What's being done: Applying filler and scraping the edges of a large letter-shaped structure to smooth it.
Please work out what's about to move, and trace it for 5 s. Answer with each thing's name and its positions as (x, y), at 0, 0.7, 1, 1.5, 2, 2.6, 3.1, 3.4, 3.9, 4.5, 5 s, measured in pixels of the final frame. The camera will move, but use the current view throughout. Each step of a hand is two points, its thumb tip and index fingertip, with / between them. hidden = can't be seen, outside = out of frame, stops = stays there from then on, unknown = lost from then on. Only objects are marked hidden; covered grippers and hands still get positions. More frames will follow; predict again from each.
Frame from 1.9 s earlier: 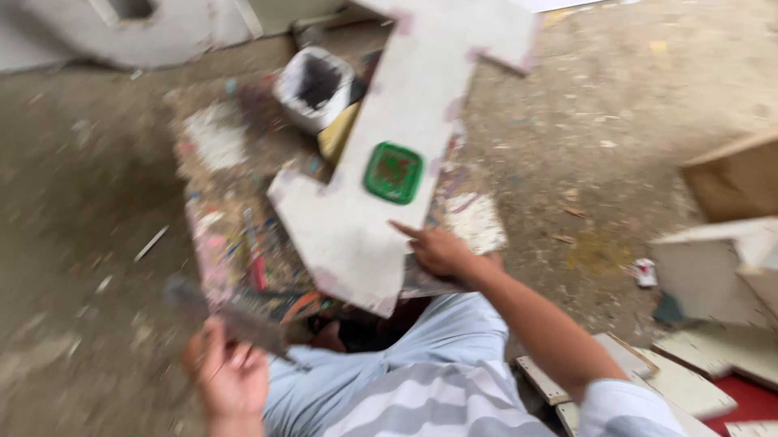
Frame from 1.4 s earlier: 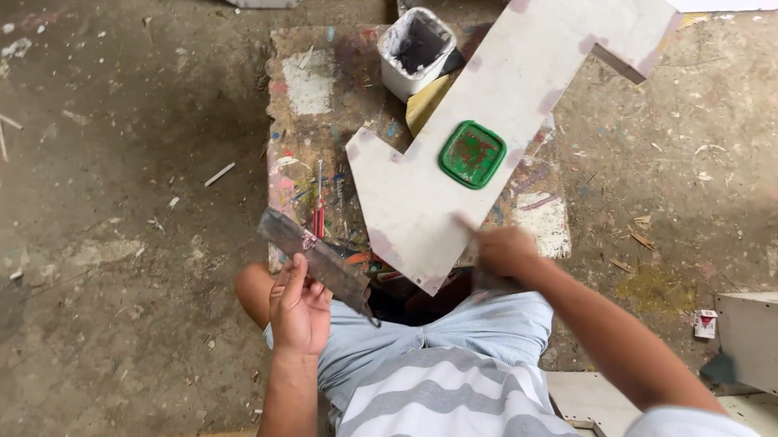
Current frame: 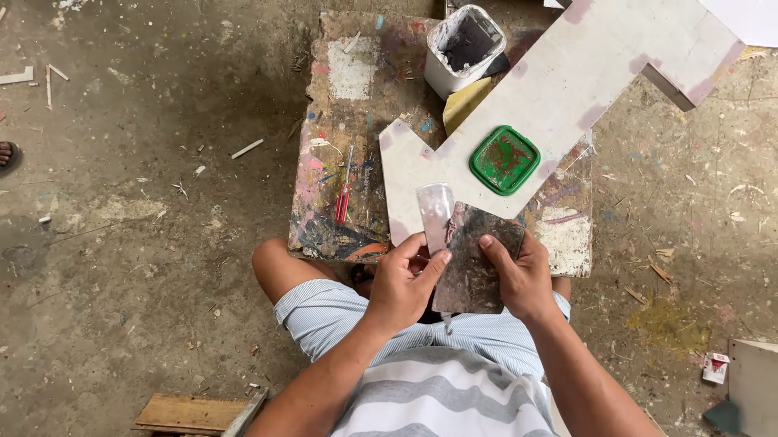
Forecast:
long narrow metal blade with hooked tang: (438, 233) (434, 233) (428, 229) (430, 237) (432, 238) (435, 240) (435, 243) (430, 246) (424, 246) (438, 259) (418, 245)
wide rectangular metal scraper: (477, 260) (496, 243) (489, 256) (490, 237) (491, 234) (487, 243) (490, 249) (486, 251) (498, 256) (499, 232) (520, 228)
left hand: (447, 253)/(447, 244) (425, 241)/(427, 238) (420, 236)/(424, 234) (423, 237)/(424, 232) (431, 238)/(419, 265) (433, 238)/(431, 262) (431, 238)/(422, 266) (428, 241)/(416, 269) (419, 237)/(408, 266) (429, 245)/(436, 242) (405, 235)/(415, 230)
right hand: (484, 234)/(485, 240) (509, 245)/(496, 221) (488, 266)/(471, 235) (496, 269)/(457, 237) (502, 262)/(460, 231) (504, 272)/(458, 239) (513, 276)/(460, 247) (507, 279)/(454, 253) (524, 283)/(463, 259) (510, 267)/(463, 258) (538, 257)/(490, 243)

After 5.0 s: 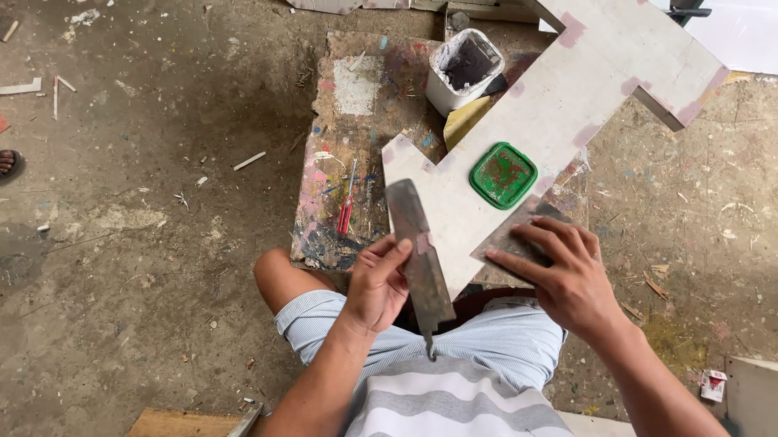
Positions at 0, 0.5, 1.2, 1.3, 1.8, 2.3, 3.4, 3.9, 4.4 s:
long narrow metal blade with hooked tang: (421, 255) (437, 231) (438, 252) (442, 247) (426, 234) (423, 233) (427, 232) stops
wide rectangular metal scraper: (520, 239) (488, 280) (528, 235) (502, 253) (510, 244) (477, 248) (489, 239) (481, 239) (485, 232)
left hand: (408, 246)/(417, 241) (442, 253)/(443, 244) (425, 252)/(429, 252) (428, 251)/(431, 249) (416, 234)/(417, 230) (419, 236)/(422, 227) (420, 236)/(424, 234) (426, 229)/(427, 244) (427, 229)/(432, 234)
right hand: (538, 267)/(491, 253) (508, 254)/(497, 239) (561, 230)/(553, 203) (516, 249)/(506, 217) (504, 249)/(484, 217) (481, 274)/(449, 248) (487, 264)/(448, 237) stops

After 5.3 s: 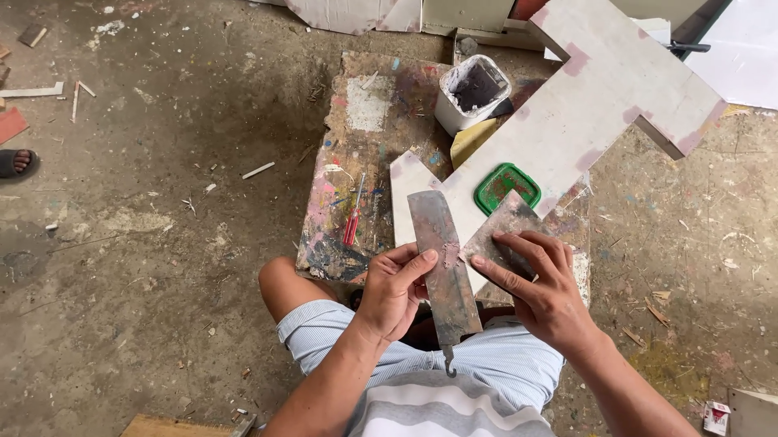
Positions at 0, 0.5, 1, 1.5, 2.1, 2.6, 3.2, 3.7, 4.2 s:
long narrow metal blade with hooked tang: (444, 265) (453, 248) (523, 308) (415, 224) (446, 227) (436, 251) (424, 232) (424, 237) (450, 260)
wide rectangular metal scraper: (507, 240) (504, 262) (538, 256) (505, 280) (482, 283) (548, 241) (537, 279) (475, 299) (489, 304)
left hand: (434, 253)/(441, 251) (445, 250)/(447, 245) (511, 301)/(517, 297) (413, 229)/(415, 231) (453, 252)/(454, 243) (431, 253)/(434, 249) (424, 242)/(424, 249) (444, 248)/(442, 229) (440, 258)/(459, 253)
right hand: (513, 275)/(474, 261) (514, 261)/(494, 230) (516, 273)/(487, 270) (514, 259)/(512, 247) (494, 260)/(490, 246) (585, 227)/(584, 209) (551, 264)/(539, 243) (496, 268)/(485, 247) (506, 268)/(497, 246)

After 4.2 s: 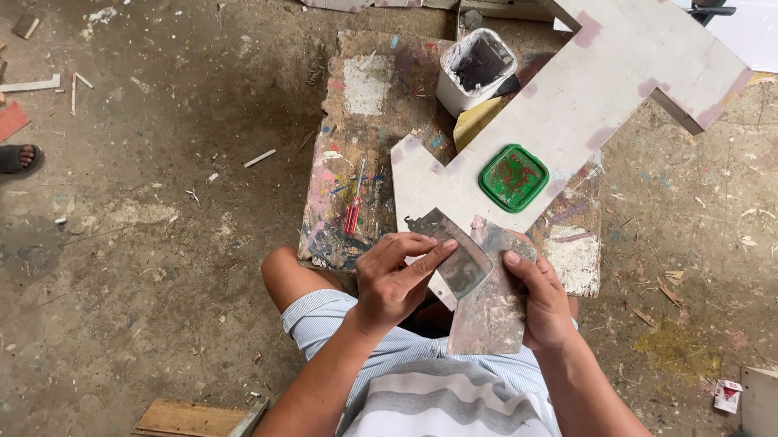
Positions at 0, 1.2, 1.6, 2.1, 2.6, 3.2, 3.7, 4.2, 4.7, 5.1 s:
long narrow metal blade with hooked tang: (450, 252) (447, 217) stops
wide rectangular metal scraper: (492, 294) (454, 295) (472, 298) (477, 300) (466, 285) (471, 289) (479, 290) (469, 280) (481, 290) (468, 288)
left hand: (439, 251)/(459, 246) (447, 209)/(444, 218) (450, 209)/(449, 218) (445, 207)/(446, 219) stops
right hand: (510, 257)/(501, 234) (460, 303)/(446, 292) (463, 314)/(441, 297) (473, 321)/(447, 306) (460, 303)/(435, 293) (466, 311)/(444, 303) (476, 310)/(450, 304) (466, 298)/(442, 289) (480, 306)/(456, 294) (462, 305)/(437, 294)

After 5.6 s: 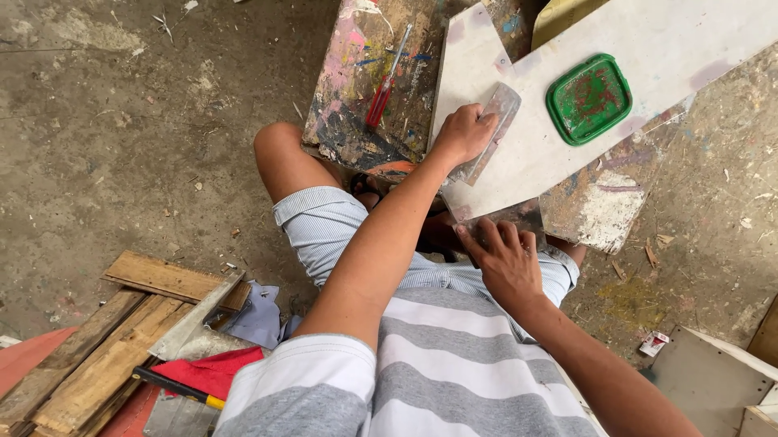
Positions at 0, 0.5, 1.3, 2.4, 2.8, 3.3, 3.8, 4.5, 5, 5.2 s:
long narrow metal blade with hooked tang: (492, 132) (490, 134) (501, 133) (497, 124) (523, 134) (413, 160) (428, 203) (413, 185) stops
wide rectangular metal scraper: (501, 226) (498, 212) (572, 235) (586, 222) (550, 209) (553, 229) (513, 227) (500, 202) (503, 209) (502, 211)
left hand: (494, 122)/(483, 137) (492, 122)/(482, 138) (498, 123)/(489, 134) (493, 124)/(488, 127) (521, 157)/(517, 157) (407, 146)/(411, 151) (425, 185)/(431, 184) (413, 169)/(419, 165) stops
right hand: (484, 252)/(464, 235) (479, 230)/(461, 213) (568, 240)/(544, 213) (615, 194)/(606, 172) (582, 180)/(577, 161) (550, 228)/(532, 201) (502, 247)/(476, 226) (480, 219)/(456, 203) (489, 233)/(462, 213) (490, 226)/(467, 202)

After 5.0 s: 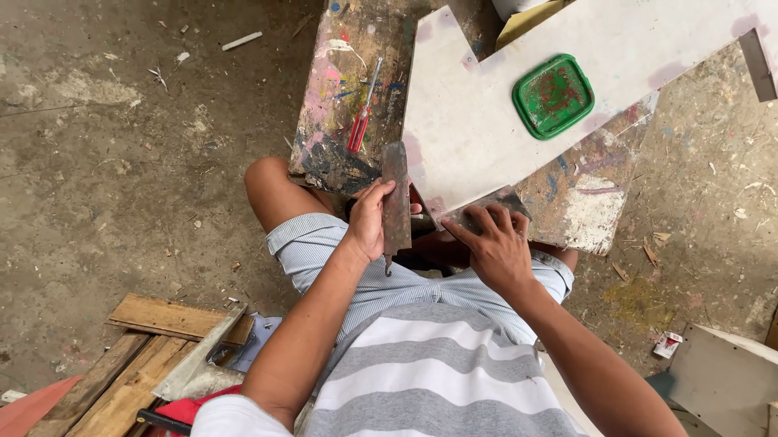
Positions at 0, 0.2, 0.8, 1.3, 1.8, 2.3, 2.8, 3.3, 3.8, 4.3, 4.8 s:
long narrow metal blade with hooked tang: (396, 198) (397, 198) (396, 198) (397, 199) (397, 200) (392, 202) (397, 210) (399, 209) (398, 211) (384, 212) (386, 209)
wide rectangular metal scraper: (486, 215) (485, 217) (474, 215) (479, 190) (473, 177) (493, 169) (479, 203) (482, 229) (486, 223) (460, 215) (502, 245)
left hand: (394, 185)/(400, 182) (395, 185)/(401, 183) (397, 184)/(400, 186) (397, 186)/(399, 186) (398, 187)/(400, 188) (393, 188)/(396, 187) (397, 196)/(407, 192) (400, 196)/(409, 194) (398, 198)/(408, 193) (384, 200)/(393, 197) (381, 195)/(384, 193)
right hand: (475, 239)/(447, 222) (475, 233)/(451, 212) (450, 238)/(439, 222) (472, 219)/(446, 214) (471, 204)/(450, 205) (493, 194)/(460, 189) (473, 223)/(446, 198) (476, 253)/(449, 234) (482, 247)/(452, 231) (470, 219)/(466, 206) (499, 237)/(489, 222)

